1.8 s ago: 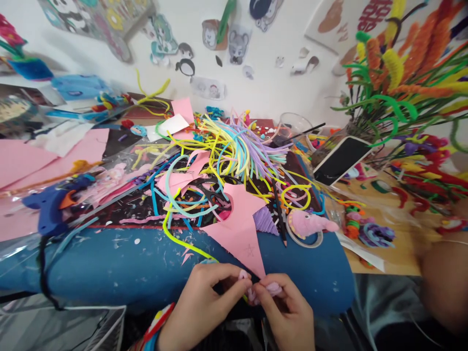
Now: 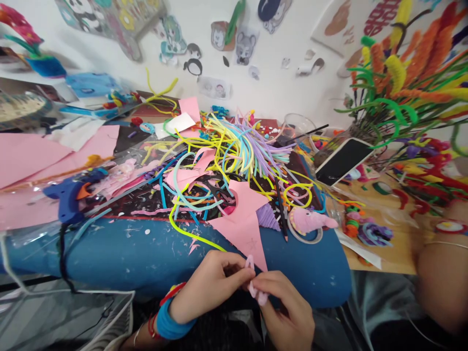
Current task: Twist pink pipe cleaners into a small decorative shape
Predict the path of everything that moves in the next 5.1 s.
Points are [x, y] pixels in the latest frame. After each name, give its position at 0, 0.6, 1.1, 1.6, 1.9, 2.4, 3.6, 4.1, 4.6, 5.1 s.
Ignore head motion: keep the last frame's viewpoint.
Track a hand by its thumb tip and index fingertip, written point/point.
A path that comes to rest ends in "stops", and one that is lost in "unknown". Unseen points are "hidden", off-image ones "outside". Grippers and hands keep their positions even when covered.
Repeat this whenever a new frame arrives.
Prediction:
pink pipe cleaner: [254, 280] [258, 281] [259, 277] [260, 280] [260, 283] [258, 281] [252, 271] stops
left hand: [255, 270]/[253, 290] [256, 287]/[275, 289] [263, 286]/[266, 287] [259, 281]/[261, 298] [258, 283]/[260, 301] [260, 284]/[263, 304] [259, 282]/[261, 288] [257, 275]/[264, 280] [260, 274]/[259, 279] [258, 274]/[256, 246]
right hand: [258, 287]/[251, 290] [258, 285]/[254, 285] [265, 290]/[252, 280] [265, 289]/[258, 289] [269, 283]/[265, 284] [263, 275]/[262, 279] [274, 289]/[252, 279] [263, 282]/[256, 271] [263, 283]/[256, 273] [258, 280]/[255, 278]

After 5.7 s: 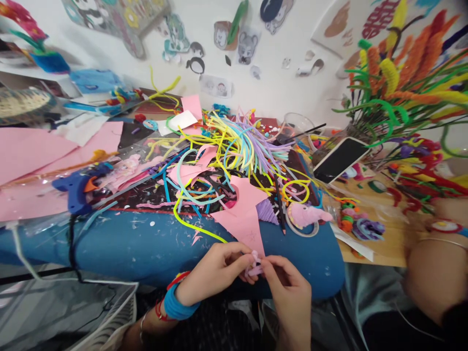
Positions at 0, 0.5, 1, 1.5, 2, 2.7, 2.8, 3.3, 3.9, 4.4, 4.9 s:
pink pipe cleaner: [254, 265] [250, 282] [229, 294] [221, 297] [210, 295] [209, 300] [210, 298] [202, 297] [204, 323] [220, 297] [225, 300]
left hand: [256, 257]/[259, 268] [254, 269]/[247, 280] [231, 261]/[231, 274] [223, 291]/[230, 289] [209, 286]/[209, 290] [189, 267]/[197, 265] [192, 276]/[207, 267] [204, 285]/[212, 288] [213, 348]/outside [213, 304]/[222, 302] [218, 309]/[226, 320]
right hand: [262, 262]/[261, 264] [262, 280]/[258, 285] [249, 323]/[227, 322] [226, 303]/[220, 306] [223, 310]/[221, 329] [226, 311]/[222, 299] [229, 309]/[222, 302] [223, 323]/[215, 321] [218, 336]/[194, 340] [228, 300]/[218, 295] [236, 290]/[228, 284]

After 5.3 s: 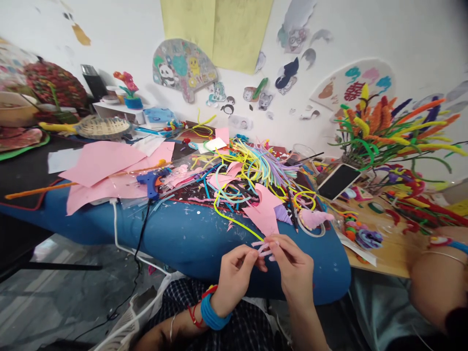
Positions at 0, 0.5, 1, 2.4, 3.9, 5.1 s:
pink pipe cleaner: [264, 250] [263, 252] [263, 255] [260, 258] [257, 280] [254, 254]
left hand: [257, 249]/[264, 265] [255, 251]/[258, 260] [257, 256]/[256, 257] [252, 255]/[253, 264] [257, 274]/[258, 275] [252, 244]/[255, 252]
right hand: [272, 244]/[266, 244] [271, 249]/[268, 249] [267, 254]/[267, 256] [265, 259]/[268, 263] [258, 267]/[260, 263] [259, 252]/[255, 251]

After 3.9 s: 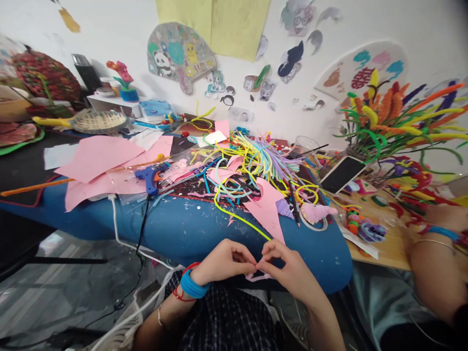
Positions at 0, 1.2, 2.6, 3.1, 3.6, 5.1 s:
pink pipe cleaner: [257, 275] [255, 250] [253, 244] [250, 238] [252, 237] [255, 260]
left hand: [258, 269]/[259, 270] [253, 239]/[256, 247] [246, 234]/[249, 236] [250, 237]/[252, 233] [252, 243]/[251, 232] [252, 252]/[253, 260]
right hand: [258, 263]/[261, 258] [260, 247]/[256, 246] [261, 243]/[253, 240] [257, 241]/[251, 237] [266, 233]/[260, 227] [260, 250]/[260, 257]

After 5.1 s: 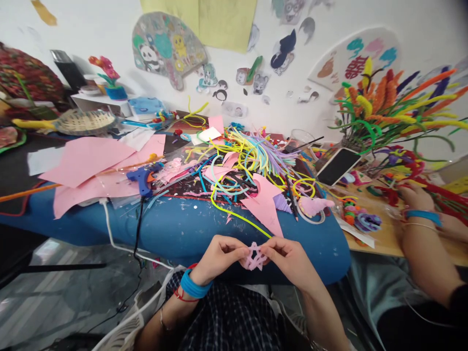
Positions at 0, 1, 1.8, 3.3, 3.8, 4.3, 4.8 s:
pink pipe cleaner: [254, 257] [247, 241] [230, 206] [210, 185] [197, 180] [179, 167] [165, 116]
black scissors: hidden hidden hidden hidden [242, 140] [232, 153] [220, 168]
left hand: [251, 250]/[252, 258] [249, 240]/[252, 248] [231, 208]/[233, 205] [210, 187]/[213, 188] [203, 182]/[205, 181] [189, 169]/[190, 170] [169, 115]/[169, 112]
right hand: [259, 248]/[259, 255] [256, 245]/[259, 250] [279, 205]/[274, 201] unknown

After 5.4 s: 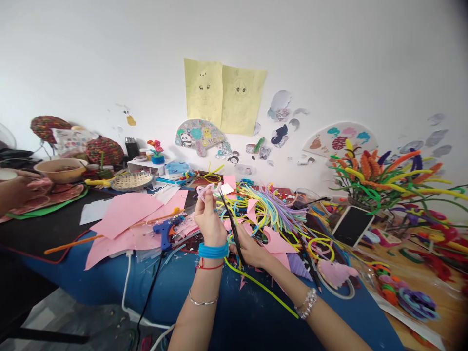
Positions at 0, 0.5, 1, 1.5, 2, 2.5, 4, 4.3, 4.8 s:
pink pipe cleaner: [206, 191] [211, 191] [215, 191] [217, 192] [221, 194] [220, 196] [221, 200] stops
left hand: [209, 191]/[208, 187] [216, 191]/[215, 188] [220, 192]/[218, 189] [222, 193]/[220, 189] [227, 196]/[226, 193] [226, 199]/[224, 196] stops
right hand: [227, 248]/[226, 231] [226, 238]/[222, 226] [228, 239]/[221, 226] [229, 237]/[224, 222] [231, 239]/[229, 220] [234, 239]/[227, 226] unknown

